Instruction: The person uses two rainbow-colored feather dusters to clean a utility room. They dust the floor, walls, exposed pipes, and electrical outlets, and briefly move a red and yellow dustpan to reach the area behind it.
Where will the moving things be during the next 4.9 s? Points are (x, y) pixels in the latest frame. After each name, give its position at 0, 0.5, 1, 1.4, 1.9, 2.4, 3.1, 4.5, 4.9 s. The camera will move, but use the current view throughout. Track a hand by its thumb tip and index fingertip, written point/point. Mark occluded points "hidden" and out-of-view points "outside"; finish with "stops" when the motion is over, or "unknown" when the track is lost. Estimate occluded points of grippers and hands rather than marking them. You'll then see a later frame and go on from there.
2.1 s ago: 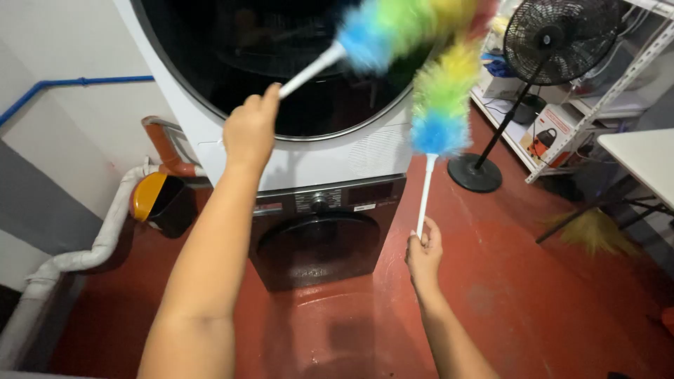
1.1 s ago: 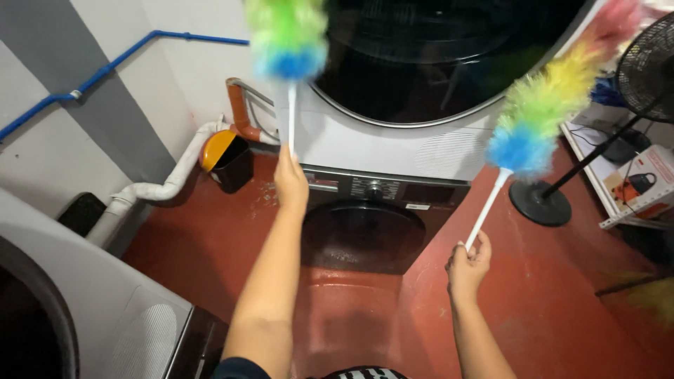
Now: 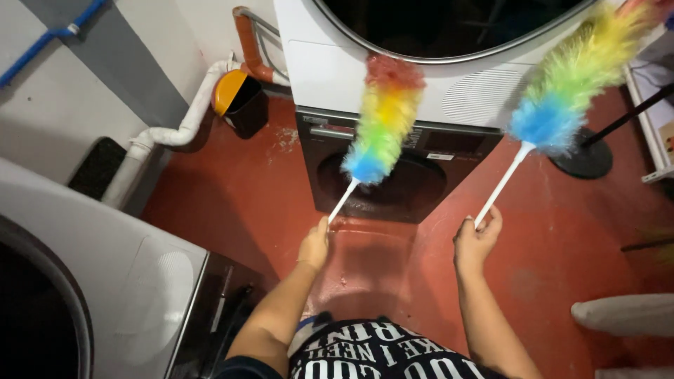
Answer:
rainbow feather duster with white handle: (372, 156) (390, 183) (374, 156) (418, 156) (423, 156) (416, 148) (407, 182) (298, 215) (306, 213)
rainbow feather duster with white handle: (550, 114) (552, 120) (549, 126) (551, 127) (551, 130) (549, 129) (550, 130) (331, 217) (363, 221)
left hand: (326, 231)/(327, 218) (322, 242)/(326, 226) (315, 226)/(320, 214) (345, 216)/(350, 204) (349, 214)/(354, 205) (352, 216)/(350, 228) (349, 231)/(353, 240) (289, 259)/(297, 262) (292, 252)/(299, 257)
right hand: (471, 218)/(491, 208) (476, 221)/(495, 211) (487, 229)/(502, 221) (489, 226)/(503, 217) (493, 230)/(506, 220) (493, 229)/(505, 220) (496, 229)/(508, 218) (362, 267)/(361, 263) (382, 259)/(379, 262)

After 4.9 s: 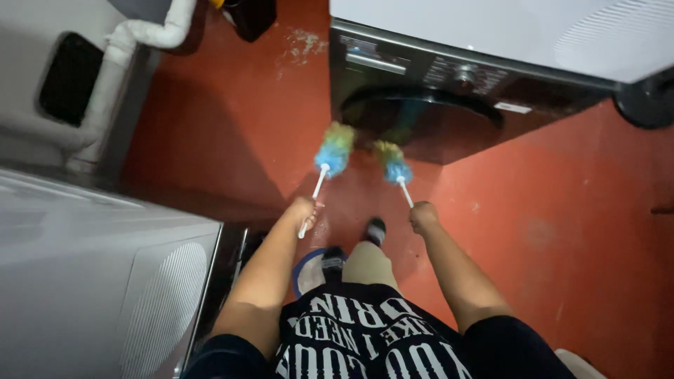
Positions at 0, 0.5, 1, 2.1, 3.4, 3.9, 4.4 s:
rainbow feather duster with white handle: (332, 157) (303, 112) (296, 63) outside outside hidden hidden
rainbow feather duster with white handle: (396, 169) (335, 104) (278, 41) outside outside hidden hidden
left hand: (313, 202)/(321, 207) (304, 164)/(315, 166) (286, 122)/(294, 123) (248, 15)/(247, 23) outside outside outside
right hand: (412, 214)/(408, 217) (375, 151)/(371, 146) (318, 106)/(322, 91) (287, 4)/(292, 7) outside outside outside

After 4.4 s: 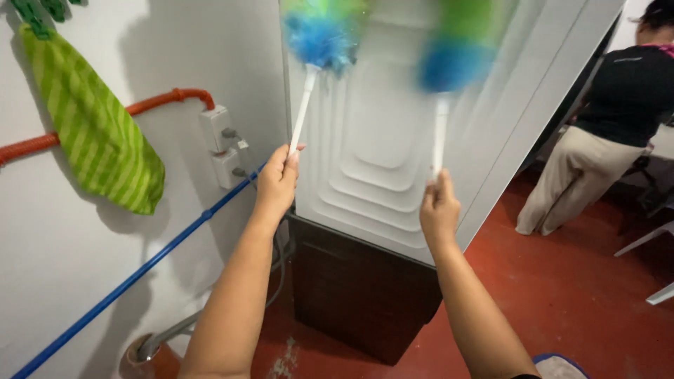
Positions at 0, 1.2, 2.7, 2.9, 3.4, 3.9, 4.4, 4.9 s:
rainbow feather duster with white handle: (321, 34) (244, 56) (289, 144) (301, 158) (323, 154) (301, 216) (281, 259) (300, 279)
rainbow feather duster with white handle: (456, 61) outside (533, 81) (464, 137) (513, 153) (402, 202) (409, 235) (388, 225)
left hand: (296, 156)/(303, 149) (247, 181)/(250, 170) (261, 236)/(259, 225) (273, 248)/(274, 235) (290, 243)/(288, 232) (275, 301)/(273, 296) (275, 360)/(273, 355) outside/(301, 373)
right hand: (429, 185)/(438, 169) (404, 114)/(409, 95) (615, 161)/(610, 151) (562, 214)/(560, 204) (574, 245)/(583, 238) (503, 241)/(492, 224) (501, 217)/(490, 220) (466, 199)/(465, 206)

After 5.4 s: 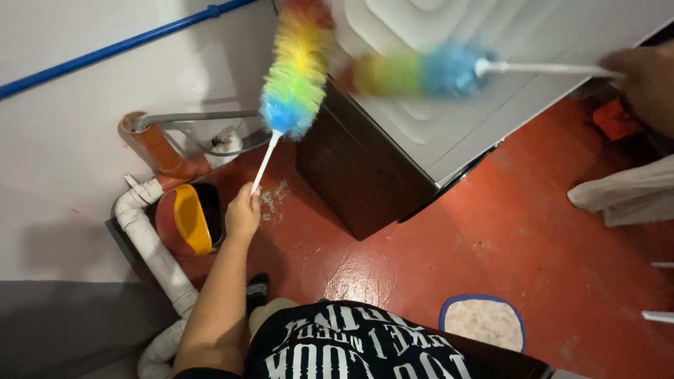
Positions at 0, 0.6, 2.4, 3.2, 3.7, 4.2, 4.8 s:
rainbow feather duster with white handle: (288, 105) (275, 134) (282, 150) (304, 169) (276, 137) (278, 151) (272, 155)
rainbow feather duster with white handle: (448, 72) (372, 112) (316, 153) (349, 221) (294, 161) (347, 222) (323, 189)
left hand: (255, 194)/(256, 185) (246, 214)/(248, 212) (244, 176)/(240, 177) (261, 172)/(260, 176) (237, 158)/(234, 163) (237, 168)/(233, 175) (231, 176)/(226, 182)
right hand: (612, 76)/(602, 84) (450, 142)/(449, 145) (336, 200)/(334, 203) (337, 252)/(338, 252) (292, 201)/(291, 200) (332, 248)/(336, 253) (330, 225)/(331, 226)

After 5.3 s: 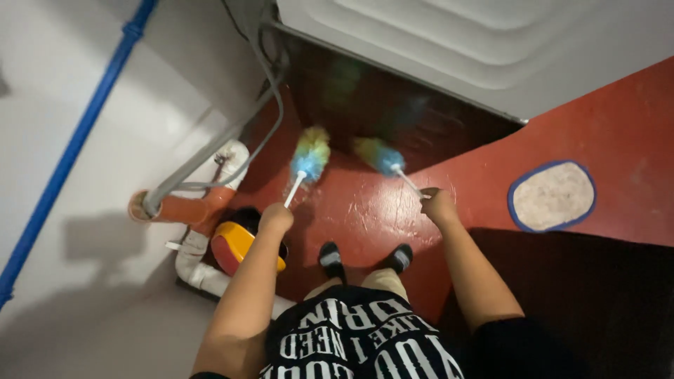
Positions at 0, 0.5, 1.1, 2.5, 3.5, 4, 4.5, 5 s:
rainbow feather duster with white handle: (307, 163) (312, 152) (287, 150) outside outside outside outside outside
rainbow feather duster with white handle: (386, 160) (417, 126) outside outside outside outside outside outside
left hand: (286, 210)/(282, 215) (266, 204)/(269, 204) (227, 277)/(239, 259) (65, 160)/(58, 134) outside/(14, 249) outside/(16, 236) (17, 267)/(25, 245) (14, 272)/(22, 245)
right hand: (424, 200)/(422, 192) (557, 189)/(528, 166) (635, 132)/(638, 93) (653, 106)/(666, 45) (394, 75)/(366, 27) (387, 36)/outside (401, 28)/outside (363, 23)/outside

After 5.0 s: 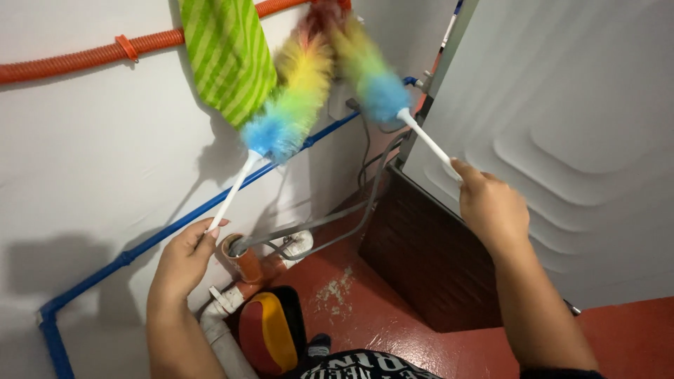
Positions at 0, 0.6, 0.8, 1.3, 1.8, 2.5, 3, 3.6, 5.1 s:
rainbow feather duster with white handle: (277, 128) (343, 23) outside outside outside outside (419, 37) (391, 64) (355, 274)
rainbow feather duster with white handle: (382, 93) (414, 125) (533, 65) (609, 45) (545, 86) (486, 130) (526, 101) (501, 99) (445, 257)
left hand: (214, 232)/(222, 221) (271, 159)/(280, 138) (346, 73)/(347, 15) (384, 62)/(393, 12) outside (376, 16)/(387, 8) (359, 83)/(372, 88) (334, 118)/(348, 114) (313, 339)/(316, 322)
right hand: (469, 187)/(458, 166) (519, 240)/(507, 210) (590, 263)/(599, 225) (584, 264)/(613, 240) (529, 264)/(549, 244) (513, 279)/(530, 255) (532, 262)/(553, 241) (511, 253)/(526, 230) (522, 354)/(514, 331)

